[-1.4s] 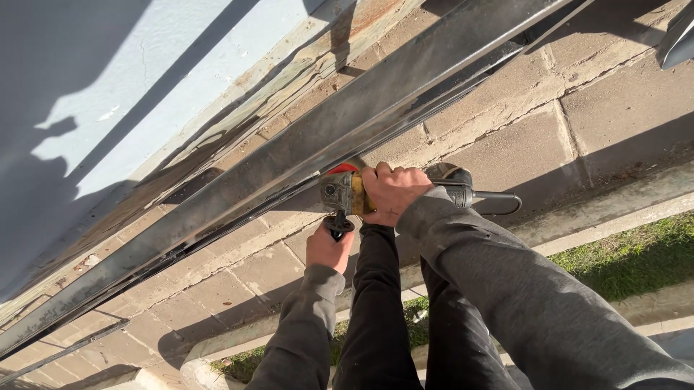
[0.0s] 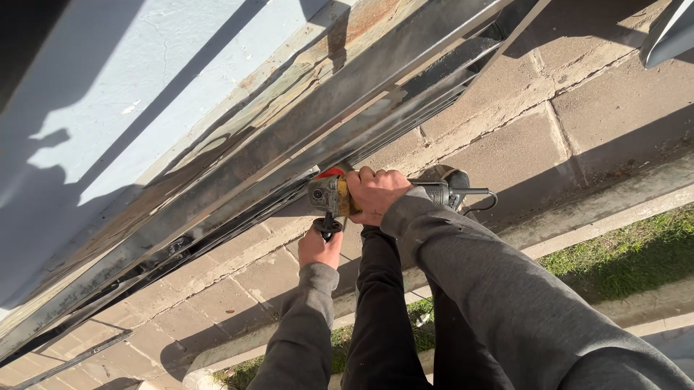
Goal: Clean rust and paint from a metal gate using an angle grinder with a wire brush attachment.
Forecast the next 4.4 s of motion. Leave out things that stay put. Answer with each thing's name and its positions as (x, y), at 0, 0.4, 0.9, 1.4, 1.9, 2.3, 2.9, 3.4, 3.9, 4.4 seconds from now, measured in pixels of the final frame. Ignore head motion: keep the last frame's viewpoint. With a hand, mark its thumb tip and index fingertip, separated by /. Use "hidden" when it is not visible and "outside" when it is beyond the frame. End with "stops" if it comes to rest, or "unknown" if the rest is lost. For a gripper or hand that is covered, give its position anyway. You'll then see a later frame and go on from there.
yellow angle grinder with wire brush: (344, 196) (357, 186) (362, 198) (381, 184) (383, 178) (412, 202) (390, 188) (381, 184) (390, 179) (385, 182)
left hand: (340, 227)/(330, 227) (353, 219)/(343, 217) (360, 229)/(349, 225) (370, 218)/(359, 211) (369, 215)/(360, 211) (394, 234)/(382, 229) (380, 223)/(369, 215) (380, 222)/(370, 214) (379, 218)/(371, 211) (374, 219)/(367, 210)
right hand: (354, 223)/(361, 180) (366, 214)/(376, 172) (371, 224)/(379, 178) (383, 211)/(397, 166) (382, 206)/(398, 162) (410, 225)/(425, 187) (391, 211)/(402, 167) (388, 215)/(394, 162) (391, 206)/(404, 159) (387, 210)/(407, 166)

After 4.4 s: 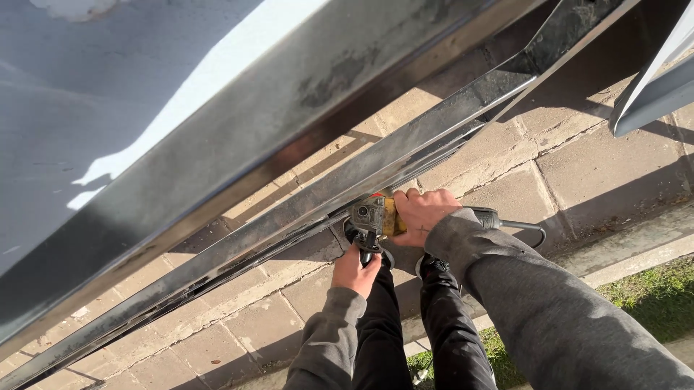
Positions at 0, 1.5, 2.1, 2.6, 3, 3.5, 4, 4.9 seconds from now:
yellow angle grinder with wire brush: (388, 217) (392, 221) (387, 219) (379, 219) (388, 217) (397, 215) (367, 227) (383, 226)
left hand: (377, 252)/(371, 244) (381, 260)/(372, 256) (376, 253)/(366, 246) (377, 256)/(369, 250) (381, 256)/(373, 249) (390, 250)/(380, 247) (366, 262)/(358, 257) (380, 266)/(372, 259)
right hand: (391, 243)/(410, 201) (393, 249)/(409, 210) (387, 242)/(403, 201) (385, 246)/(392, 198) (389, 245)/(402, 201) (399, 241)/(411, 197) (377, 254)/(381, 205) (389, 251)/(395, 208)

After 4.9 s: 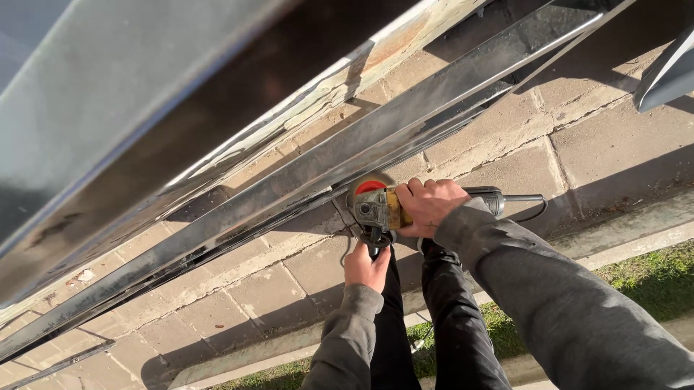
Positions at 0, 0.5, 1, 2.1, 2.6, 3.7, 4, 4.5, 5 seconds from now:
yellow angle grinder with wire brush: (393, 209) (381, 206) (389, 212) (398, 198) (412, 187) (411, 193) (409, 188) (442, 174) (446, 172)
left hand: (387, 249)/(378, 241) (379, 243)/(373, 237) (384, 251)/(378, 248) (387, 234)/(378, 222) (395, 222)/(385, 213) (383, 224)/(374, 211) (379, 224)/(370, 212) (402, 211)/(387, 196) (411, 205)/(396, 193)
right hand: (397, 235)/(407, 191) (390, 234)/(395, 186) (394, 238)/(404, 194) (399, 222)/(418, 181) (415, 212)/(435, 174) (407, 218)/(435, 179) (405, 216)/(434, 180) (429, 200)/(463, 163) (436, 195)/(470, 163)

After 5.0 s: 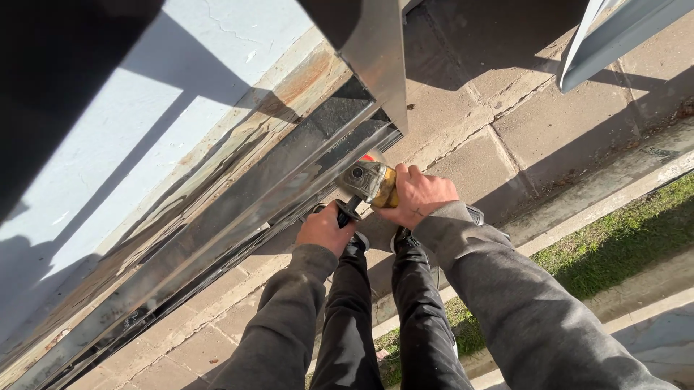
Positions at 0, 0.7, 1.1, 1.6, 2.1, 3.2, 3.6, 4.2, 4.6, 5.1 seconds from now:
yellow angle grinder with wire brush: (385, 186) (403, 178) (412, 177) (408, 180) (431, 232) (438, 233) (436, 231) (426, 224) (440, 242) (438, 236)
left hand: (358, 224)/(345, 214) (372, 211)/(363, 200) (374, 214)/(362, 204) (375, 221)/(361, 212) (395, 266)/(378, 254) (377, 285)/(369, 247) (376, 288)/(368, 254) (370, 281)/(361, 261) (376, 297)/(365, 271) (375, 284)/(362, 259)
right hand: (376, 212)/(406, 174) (395, 204)/(427, 158) (398, 203)/(431, 161) (398, 206)/(426, 164) (420, 257)/(449, 211) (418, 258)/(453, 213) (418, 260)/(450, 210) (413, 255)/(448, 206) (422, 271)/(456, 224) (423, 264)/(457, 217)

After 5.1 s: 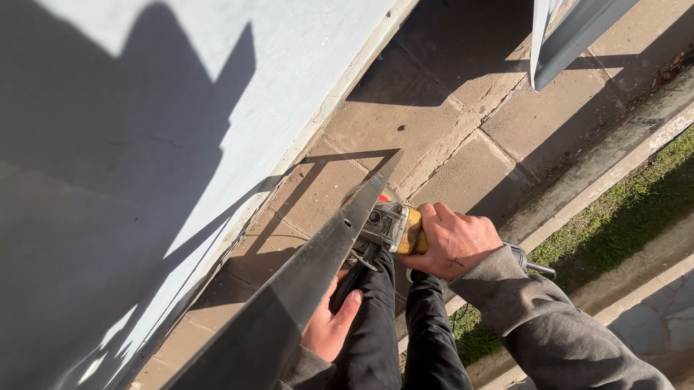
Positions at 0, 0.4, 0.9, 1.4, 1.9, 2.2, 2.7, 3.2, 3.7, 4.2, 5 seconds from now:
yellow angle grinder with wire brush: (410, 231) (437, 287) (397, 274) (392, 280) (398, 263) (407, 251) (388, 255) (395, 247) (394, 244) (403, 250) (392, 245)
left hand: (357, 291)/(345, 270) (374, 357)/(366, 324) (348, 346)/(338, 321) (349, 341)/(341, 313) (348, 329)/(339, 311) (355, 317)/(345, 302) (348, 310)/(336, 299) (350, 309)/(340, 299) (352, 306)/(340, 296) (357, 311)/(346, 297) (341, 306)/(322, 288)
right hand: (401, 262)/(425, 208) (429, 323)/(445, 252) (391, 316)/(411, 249) (388, 315)/(414, 253) (390, 302)/(414, 245) (394, 291)/(425, 237) (384, 288)/(413, 234) (392, 282)/(415, 224) (392, 282)/(416, 223) (399, 290)/(422, 231) (387, 278)/(416, 224)

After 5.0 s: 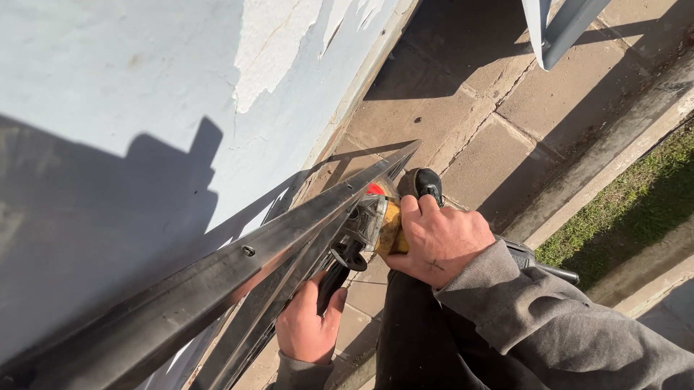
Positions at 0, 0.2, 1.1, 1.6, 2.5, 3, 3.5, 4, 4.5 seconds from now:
yellow angle grinder with wire brush: (390, 229) (396, 230) (392, 233) (375, 247) (391, 237) (395, 226) (384, 221) (374, 272) (355, 226)
left hand: (342, 289)/(324, 272) (347, 292)/(329, 277) (346, 300)/(330, 284) (336, 316)/(323, 303) (337, 307)/(326, 294) (337, 291)/(325, 276) (337, 284)/(321, 273) (339, 334)/(325, 324) (332, 291)/(313, 284)
right hand: (384, 259)/(412, 207) (391, 263)/(422, 211) (389, 270)/(417, 213) (374, 284)/(398, 228) (381, 273)/(411, 220) (379, 259)/(412, 207) (368, 257)/(400, 212) (369, 306)/(390, 250) (363, 261)/(384, 202)

